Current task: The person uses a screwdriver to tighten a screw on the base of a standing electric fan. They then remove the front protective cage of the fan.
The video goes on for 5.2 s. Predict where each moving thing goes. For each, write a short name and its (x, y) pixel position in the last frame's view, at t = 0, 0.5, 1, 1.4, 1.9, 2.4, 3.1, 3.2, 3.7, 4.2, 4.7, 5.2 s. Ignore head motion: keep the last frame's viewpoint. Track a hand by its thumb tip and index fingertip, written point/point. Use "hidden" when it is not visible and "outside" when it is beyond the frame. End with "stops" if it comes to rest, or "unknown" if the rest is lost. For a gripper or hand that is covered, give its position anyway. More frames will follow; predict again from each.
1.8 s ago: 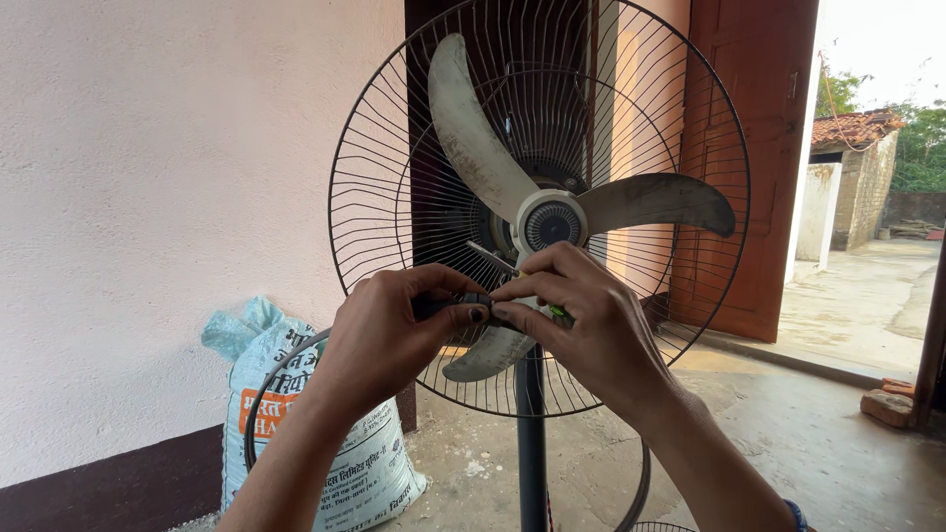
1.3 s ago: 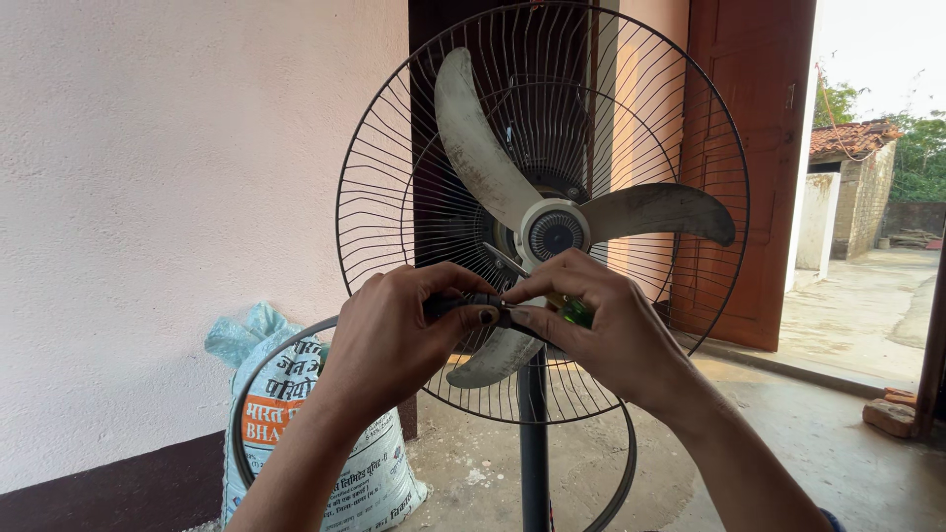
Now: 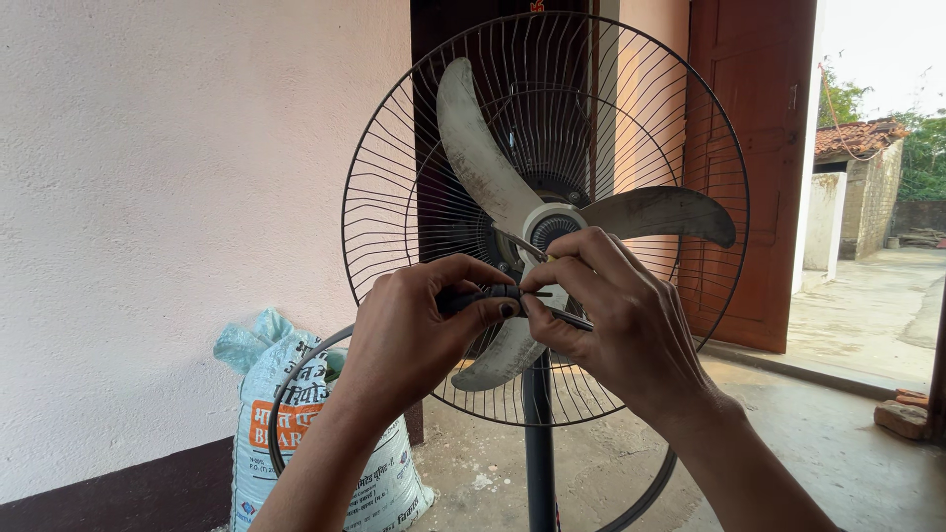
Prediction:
green-handled screwdriver: (544, 259) (550, 276) (540, 258) (537, 265) (539, 278) (538, 276) (530, 276) (527, 280) (537, 285) (539, 298) (529, 283) (537, 286)
grey plastic fan rim ring: (476, 429) (453, 423) (496, 440) (480, 430) (446, 445) (455, 435) (435, 469) (433, 461) (445, 456) (429, 437) (451, 453) (437, 435)
left hand: (497, 313)/(495, 289) (493, 318)/(495, 293) (492, 317)/(494, 296) (498, 326)/(501, 303) (488, 323)/(487, 307) (493, 323)/(495, 301) (491, 326)/(489, 308) (489, 325)/(489, 310) (492, 330)/(496, 308) (492, 340)/(497, 319) (490, 341)/(499, 312) (494, 335)/(499, 311)
right hand: (524, 306)/(535, 286) (522, 319)/(526, 301) (521, 312)/(530, 289) (522, 325)/(532, 303) (523, 328)/(524, 304) (519, 326)/(525, 308) (521, 330)/(528, 313) (519, 327)/(528, 311) (515, 332)/(522, 313) (520, 346)/(520, 323) (519, 334)/(526, 316) (521, 337)/(528, 320)

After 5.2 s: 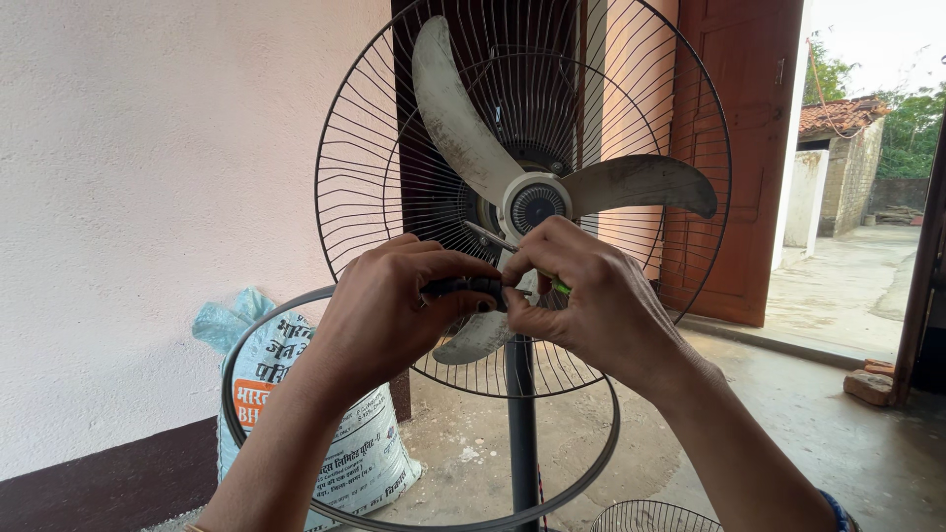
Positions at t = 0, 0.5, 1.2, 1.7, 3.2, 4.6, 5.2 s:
green-handled screwdriver: (520, 254) (522, 257) (519, 254) (521, 258) (523, 257) (533, 275) (517, 258)
grey plastic fan rim ring: (421, 403) (394, 395) (434, 403) (427, 423) (432, 405) (428, 412) (445, 435)
right hand: (505, 305)/(511, 289) (507, 305)/(504, 286) (504, 310)/(511, 286) (507, 308)/(505, 289) (508, 305)/(510, 290) (515, 317)/(523, 310) (510, 314)/(513, 295)

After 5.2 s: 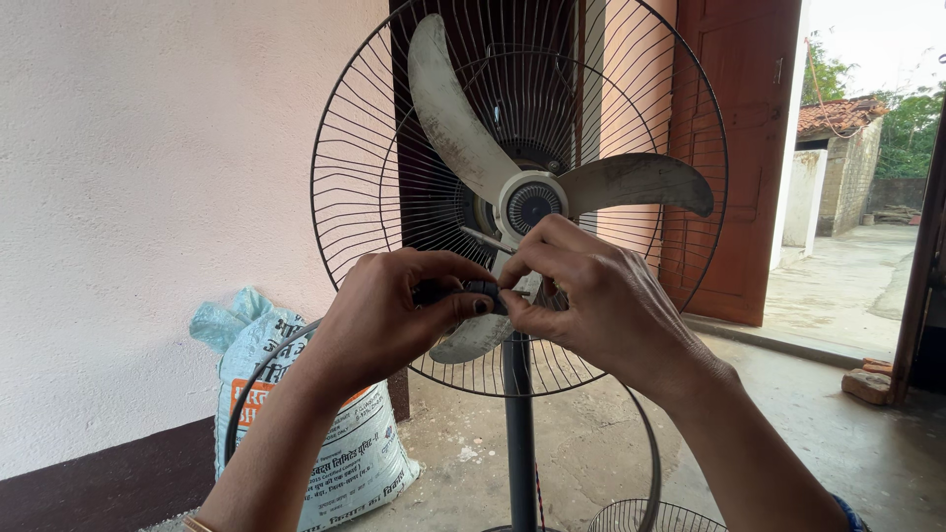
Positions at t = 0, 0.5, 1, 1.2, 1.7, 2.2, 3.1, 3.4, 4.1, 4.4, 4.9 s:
green-handled screwdriver: (514, 254) (532, 278) (536, 284) (540, 274) (543, 271) (611, 257) (891, 343) (907, 366) (772, 456) (770, 464) (785, 524)
grey plastic fan rim ring: (442, 432) (419, 412) (449, 440) (459, 439) (469, 437) (541, 465) (734, 488) (776, 513) outside outside outside
left hand: (477, 307)/(483, 289) (492, 322)/(489, 307) (482, 328)/(487, 300) (484, 325)/(491, 288) (490, 317)/(486, 286) (550, 302)/(546, 265) (695, 355)/(680, 329) (654, 384)/(640, 369) (598, 477)/(593, 474) (582, 505)/(582, 500) outside/(570, 514)
right hand: (507, 310)/(510, 291) (516, 317)/(524, 309) (518, 320)/(518, 308) (518, 307)/(517, 297) (522, 304)/(522, 295) (579, 287)/(582, 269) (844, 359)/(864, 351) (869, 378)/(891, 372) (752, 467)/(756, 464) (772, 484)/(754, 466) outside/(769, 518)

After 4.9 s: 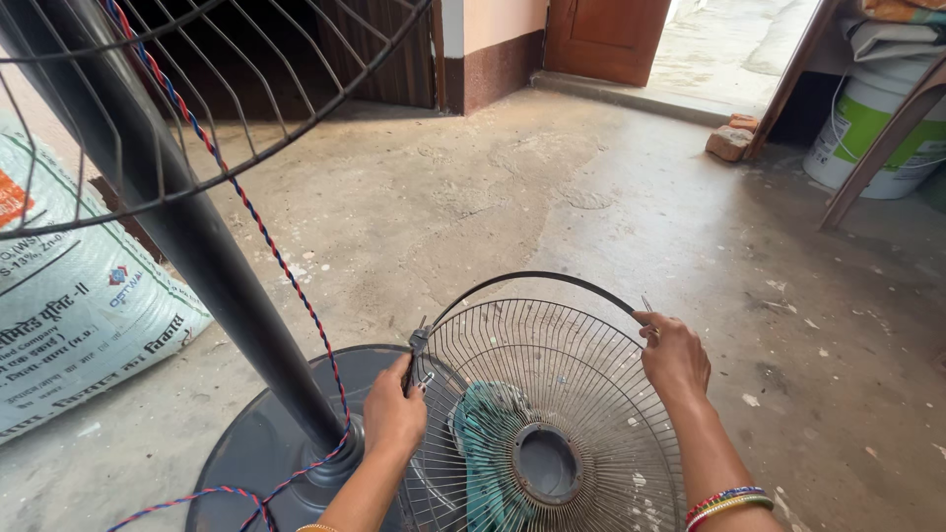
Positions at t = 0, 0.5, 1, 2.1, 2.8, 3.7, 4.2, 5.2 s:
green-handled screwdriver: (653, 322) (702, 357) (695, 354) (711, 288) (738, 289) (659, 261) (693, 268) (820, 269)
grey plastic fan rim ring: (550, 421) (546, 442) (550, 437) (529, 408) (540, 435) (576, 448) (627, 465) (649, 447)
front wire fan cage: (547, 440) (547, 440) (547, 440) (527, 427) (533, 458) (554, 477) (590, 488) (604, 471)
left hand: (416, 386)/(407, 353) (401, 409)/(395, 364) (428, 378)/(408, 315) (470, 270)/(484, 252) (518, 282)/(507, 265) (538, 297)/(551, 280) (506, 332)/(526, 303) (546, 355)/(541, 269)
right hand: (651, 337)/(637, 317) (671, 367)/(685, 364) (674, 381)/(680, 366) (655, 316)/(659, 296) (676, 313)/(669, 301) (622, 306)/(621, 286) (648, 316)/(653, 294) (749, 286)/(754, 275)

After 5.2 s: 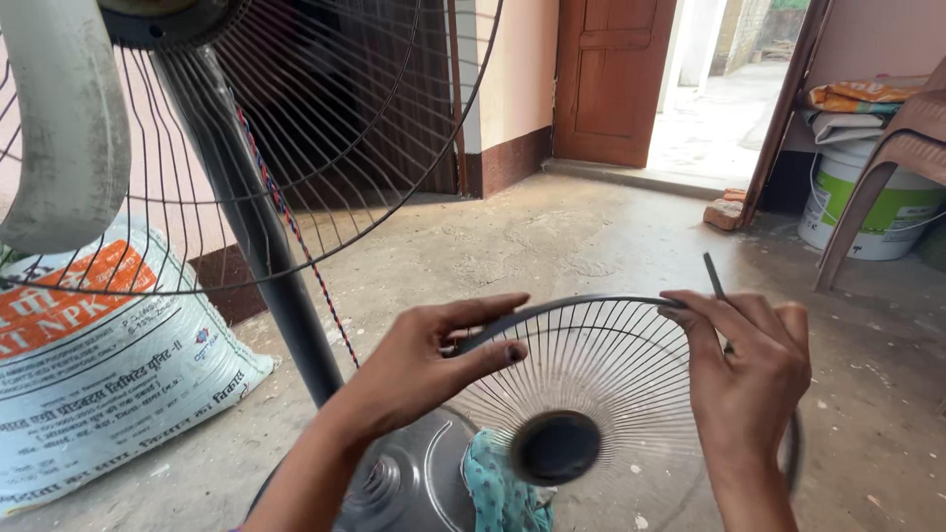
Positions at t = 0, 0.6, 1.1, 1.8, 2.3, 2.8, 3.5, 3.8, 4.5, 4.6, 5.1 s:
green-handled screwdriver: (721, 299) (643, 300) (652, 294) (679, 301) (665, 302) (645, 299) (628, 299) (694, 290) (732, 319) (725, 322) (661, 305)
grey plastic fan rim ring: (606, 429) (556, 433) (567, 440) (582, 447) (591, 448) (598, 449) (582, 456) (602, 458) (536, 461) (539, 454) (539, 450)
front wire fan cage: (569, 439) (527, 444) (540, 443) (552, 452) (560, 455) (566, 457) (549, 461) (574, 454) (521, 464) (517, 459) (515, 455)
left hand: (520, 353)/(523, 305) (510, 348)/(517, 314) (508, 369)/(505, 345) (495, 353)/(506, 320) (501, 359)/(513, 319) (533, 355)/(539, 326) (525, 360)/(542, 324) (510, 374)/(524, 334) (487, 360)/(505, 322) (483, 356)/(502, 325) (529, 361)/(524, 328)
right hand: (677, 314)/(679, 306) (604, 329)/(605, 304) (611, 326)/(610, 302) (617, 337)/(618, 310) (609, 343)/(613, 312) (589, 349)/(596, 310) (575, 339)/(565, 297) (627, 320)/(628, 283) (659, 337)/(671, 316) (644, 342)/(668, 313) (600, 327)/(596, 297)

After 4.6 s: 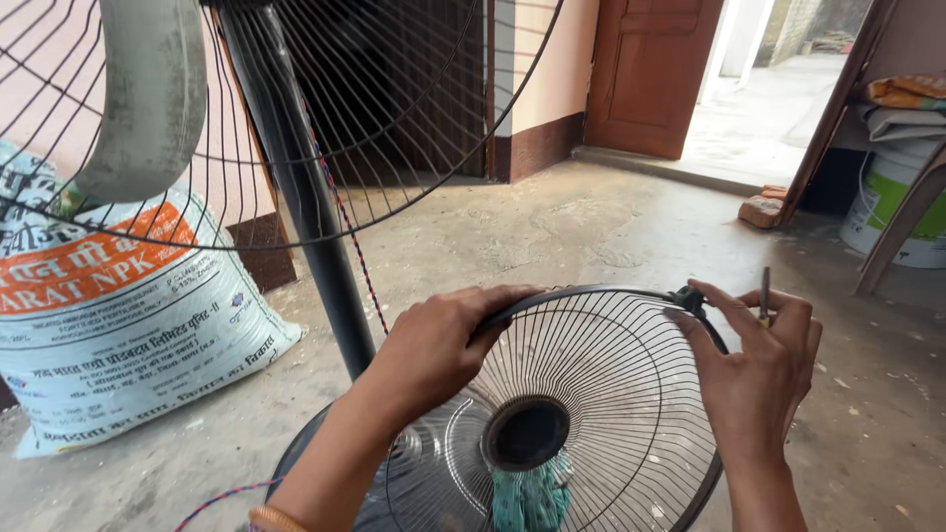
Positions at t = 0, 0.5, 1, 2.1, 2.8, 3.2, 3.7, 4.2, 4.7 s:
green-handled screwdriver: (764, 307) (700, 284) (684, 290) (695, 287) (828, 320) (786, 321) (788, 329) (815, 346) (812, 347)
grey plastic fan rim ring: (562, 426) (565, 420) (573, 421) (557, 429) (587, 416) (561, 411) (567, 400) (583, 406) (590, 401)
front wire fan cage: (540, 429) (540, 422) (545, 426) (535, 434) (580, 409) (543, 401) (556, 394) (572, 404) (577, 400)
left hand: (513, 324)/(533, 296) (563, 330)/(556, 299) (567, 329)/(568, 292) (535, 350)/(555, 314) (496, 345)/(504, 317) (486, 316)/(486, 294) (426, 330)/(430, 306) (423, 361)/(422, 342) (410, 392)/(405, 376)
right hand: (675, 323)/(703, 295) (633, 304)/(632, 273) (630, 301)/(624, 281) (642, 323)/(643, 288) (761, 325)/(770, 323) (728, 334)/(731, 324) (723, 329)/(743, 340) (758, 352)/(761, 354) (757, 345)/(762, 358)

